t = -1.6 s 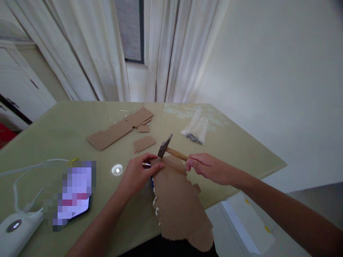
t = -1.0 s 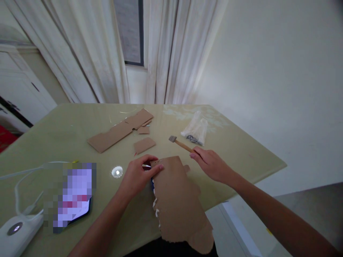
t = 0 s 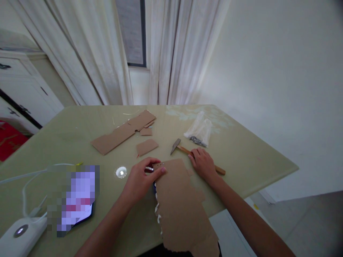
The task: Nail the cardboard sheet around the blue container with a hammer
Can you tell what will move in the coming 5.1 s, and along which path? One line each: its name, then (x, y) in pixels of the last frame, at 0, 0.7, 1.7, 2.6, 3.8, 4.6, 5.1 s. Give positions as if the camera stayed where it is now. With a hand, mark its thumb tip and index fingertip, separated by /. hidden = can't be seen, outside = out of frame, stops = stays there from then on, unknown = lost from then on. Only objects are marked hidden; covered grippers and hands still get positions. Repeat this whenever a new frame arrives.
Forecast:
hammer with wooden handle: (191, 153) (198, 157) stops
large cardboard sheet with torn edge: (181, 207) (181, 208) (180, 222) (178, 207) (176, 193) (187, 200) (190, 202)
left hand: (165, 167)/(160, 163) (164, 167)/(160, 162) (233, 204)/(230, 194) (159, 154)/(159, 153) (157, 163)/(164, 159) (164, 170)/(165, 173) (168, 173)/(169, 174)
right hand: (190, 155)/(191, 155) (171, 157)/(171, 157) (166, 158)/(166, 160) (167, 159)/(170, 160) (172, 156)/(179, 157) (175, 159)/(177, 163) (173, 166)/(176, 169)

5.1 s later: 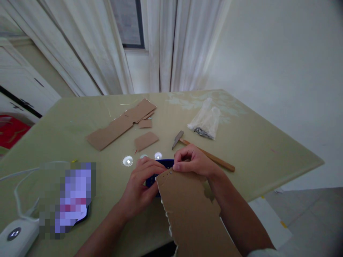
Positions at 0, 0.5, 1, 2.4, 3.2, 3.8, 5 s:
large cardboard sheet with torn edge: (193, 216) (193, 215) (171, 204) (172, 211) (156, 205) (166, 203) (171, 200)
left hand: (166, 177)/(168, 177) (165, 175)/(168, 177) (152, 160)/(159, 157) (160, 171)/(162, 162) (148, 156)/(148, 154) (148, 159)/(153, 156) (158, 161)/(157, 158)
right hand: (172, 169)/(177, 170) (171, 169)/(176, 170) (169, 154)/(174, 159) (174, 169)/(171, 171) (172, 147)/(173, 148) (169, 142)/(171, 143) (165, 147)/(167, 148)

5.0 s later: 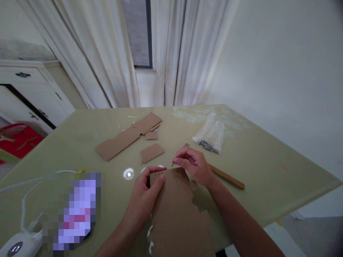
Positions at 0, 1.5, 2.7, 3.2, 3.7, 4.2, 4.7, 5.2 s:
hammer with wooden handle: (212, 168) (212, 168) (212, 168) (200, 160) (195, 161) (193, 165) (184, 166) (184, 167)
large cardboard sheet with torn edge: (178, 218) (177, 214) (175, 212) (177, 222) (178, 236) (179, 235) (180, 237) (180, 238)
metal nail: (173, 163) (165, 171) stops
right hand: (173, 159)/(174, 160) (165, 169)/(165, 169) (165, 170)/(165, 171) (196, 162)/(197, 155) (196, 164)/(197, 166) (198, 172)/(199, 179) (188, 171)/(192, 182) (187, 171)/(191, 183)

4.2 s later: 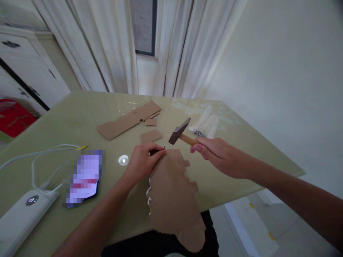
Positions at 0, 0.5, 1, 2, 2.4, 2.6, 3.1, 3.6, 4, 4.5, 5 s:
hammer with wooden handle: (190, 141) (183, 142) (183, 142) (182, 141) (182, 142) (182, 142) (181, 145) (183, 143) (182, 143) (180, 148) (181, 146)
right hand: (194, 146)/(193, 155) (185, 146)/(188, 156) (185, 146)/(186, 157) (184, 146)/(186, 156) (183, 146)/(186, 157) (184, 146)/(186, 157) (183, 148)/(186, 158) (183, 148)/(186, 158) (183, 147)/(185, 158) (182, 150)/(184, 160) (181, 150)/(184, 160)

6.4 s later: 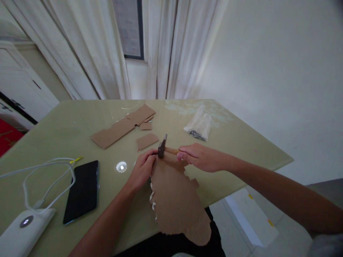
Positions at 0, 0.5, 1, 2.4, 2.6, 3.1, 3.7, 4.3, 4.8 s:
hammer with wooden handle: (176, 151) (183, 143) (194, 147) (204, 155) stops
large cardboard sheet with torn edge: (177, 196) (178, 193) (176, 193) (173, 191) (171, 190) (175, 186) (206, 211) (198, 220) (195, 223)
blue plastic basket: hidden hidden hidden hidden hidden (152, 167) (156, 159) stops
left hand: (155, 154)/(164, 152) (155, 154)/(159, 145) (152, 151)/(160, 156) (161, 151)/(162, 152) (160, 150)/(162, 152) (151, 146)/(159, 151) (148, 145)/(147, 143) (178, 190)/(178, 184) (176, 188)/(171, 187)
right hand: (177, 154)/(182, 163) (184, 146)/(187, 154) (191, 148)/(194, 149) (165, 149)/(166, 152) (166, 149)/(166, 153) (169, 143)/(171, 150) (191, 169)/(195, 175) (184, 176)/(188, 183) (181, 179)/(183, 186)

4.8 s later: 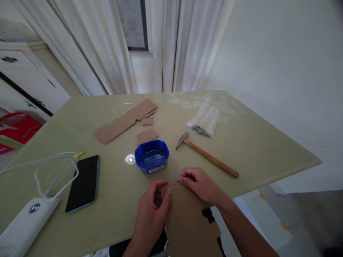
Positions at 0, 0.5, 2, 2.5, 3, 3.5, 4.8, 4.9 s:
hammer with wooden handle: (205, 153) (205, 153) (204, 156) (205, 196) (207, 190) (200, 202) (211, 167) (214, 171)
large cardboard sheet with torn edge: (189, 227) (187, 230) outside outside outside outside (173, 249) (171, 246)
metal nail: hidden hidden (174, 223) (169, 230) (165, 228) (162, 224) (169, 198) (170, 197)
left hand: (171, 188)/(167, 185) (168, 189)/(165, 185) (161, 232)/(165, 236) (160, 232)/(161, 229) (157, 234)/(157, 230) (162, 224)/(160, 218) (161, 207)/(163, 200) (160, 204)/(162, 196)
right hand: (177, 178)/(180, 185) (176, 181)/(179, 186) (200, 158)/(205, 157) (210, 204)/(205, 186) (209, 201)/(207, 185) (208, 210)/(204, 190) (204, 164)/(206, 164) (201, 175)/(203, 175)

